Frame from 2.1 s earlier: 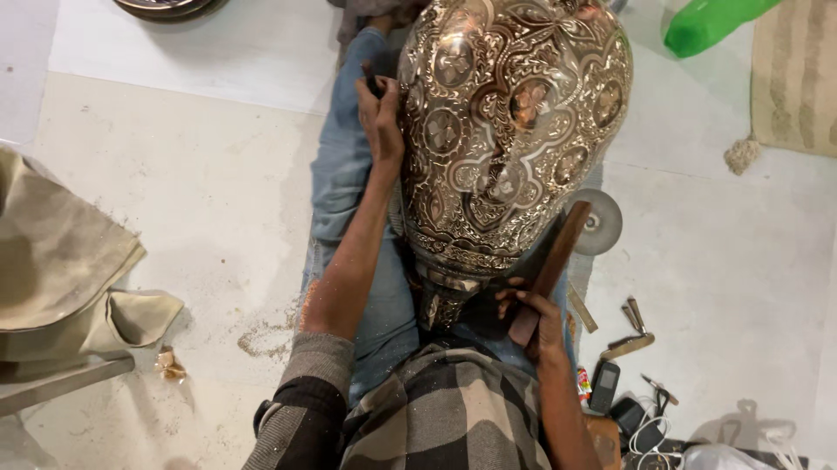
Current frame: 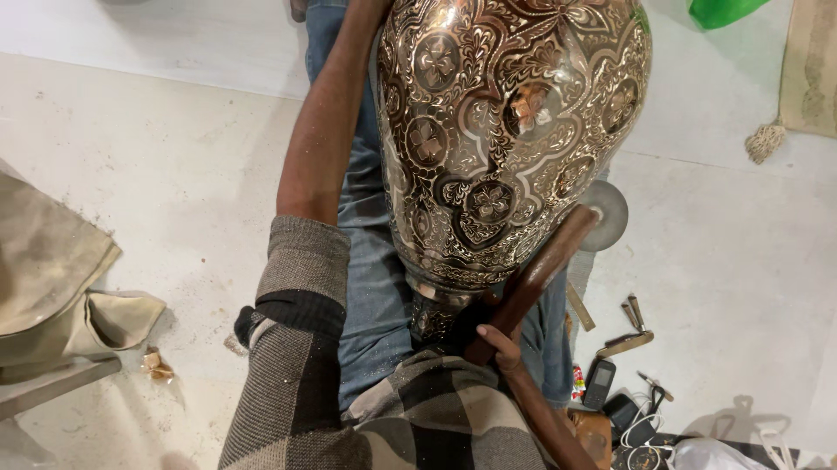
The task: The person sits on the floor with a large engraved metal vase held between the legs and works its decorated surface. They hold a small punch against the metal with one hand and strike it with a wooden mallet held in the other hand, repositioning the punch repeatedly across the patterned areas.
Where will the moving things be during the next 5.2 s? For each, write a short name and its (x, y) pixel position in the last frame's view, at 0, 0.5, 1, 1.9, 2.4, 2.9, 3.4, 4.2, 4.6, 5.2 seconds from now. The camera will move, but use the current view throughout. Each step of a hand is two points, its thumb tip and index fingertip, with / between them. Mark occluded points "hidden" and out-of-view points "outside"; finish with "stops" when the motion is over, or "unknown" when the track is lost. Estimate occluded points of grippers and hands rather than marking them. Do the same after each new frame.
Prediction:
large engraved metal vase: (504, 137) (517, 150) (511, 134) (491, 127) (496, 143) (498, 160) (489, 184) stops
long wooden mallet stick: (534, 283) (540, 285) (574, 276) (604, 237) (601, 235) (606, 221) (561, 286) (528, 252) (462, 258) (353, 322)
small dark metal punch: hidden hidden hidden hidden hidden hidden (333, 213) (419, 245) hidden hidden
right hand: (472, 313)/(486, 266) (482, 308)/(480, 267) (513, 309)/(548, 254) (565, 251)/(569, 229) (561, 251)/(561, 226) (548, 251)/(554, 235) (543, 322)/(544, 321) (521, 313)/(545, 323) (545, 324)/(538, 281) (505, 323)/(501, 292)

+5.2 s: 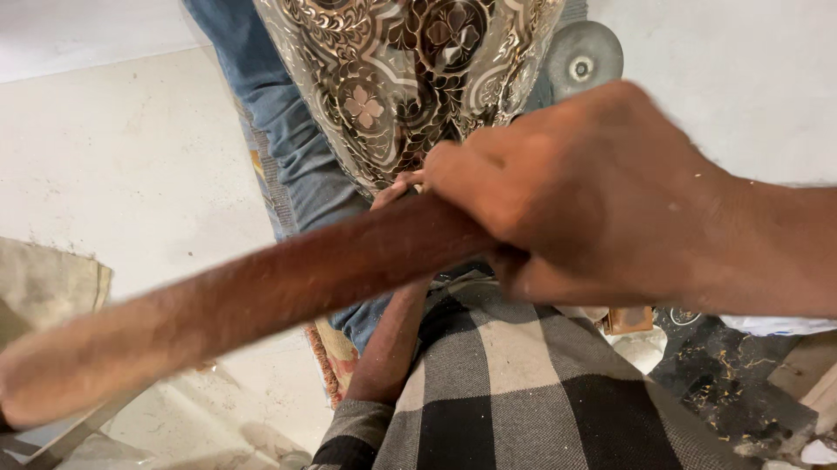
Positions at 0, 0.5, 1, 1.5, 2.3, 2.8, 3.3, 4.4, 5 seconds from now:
long wooden mallet stick: (327, 270) (515, 179) (442, 176) (426, 199) (462, 191) (432, 204) (493, 174) (310, 218) (425, 174)
left hand: (440, 185)/(420, 176) (439, 188)/(416, 169) (399, 191)/(385, 196) (439, 201)/(435, 213) (436, 202)/(432, 206) (441, 203)/(436, 201) (444, 208)/(439, 200) (445, 207)/(429, 189) (434, 194)/(411, 185)
right hand: (494, 221)/(479, 188) (507, 189)/(530, 166) (544, 185)/(530, 153) (516, 185)/(509, 151) (469, 181)/(503, 171) (485, 170)/(518, 164) (497, 179)/(521, 147) (472, 188)/(483, 141) (546, 179)/(519, 140)

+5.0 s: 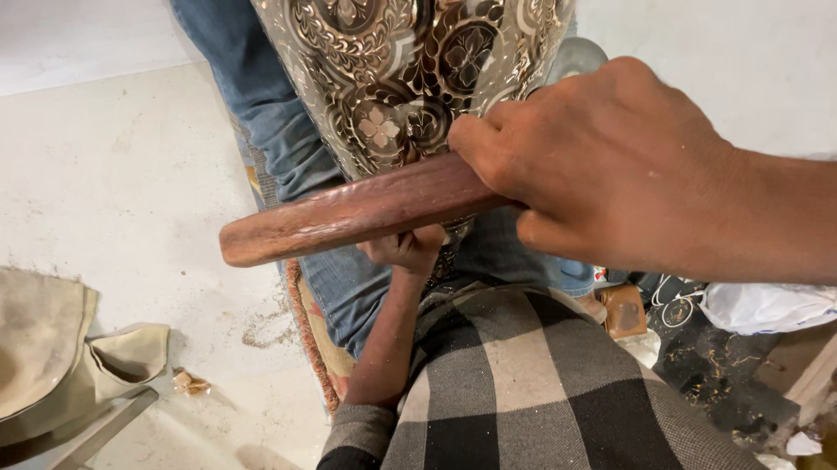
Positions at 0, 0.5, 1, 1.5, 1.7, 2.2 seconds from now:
long wooden mallet stick: (432, 189) (503, 175) (417, 212) (443, 190) (428, 199) (485, 170)
right hand: (551, 193)/(524, 156) (504, 209)/(513, 158) (481, 196)/(509, 161) (471, 165)/(506, 153) (481, 188)/(505, 145) (491, 181)/(511, 142)

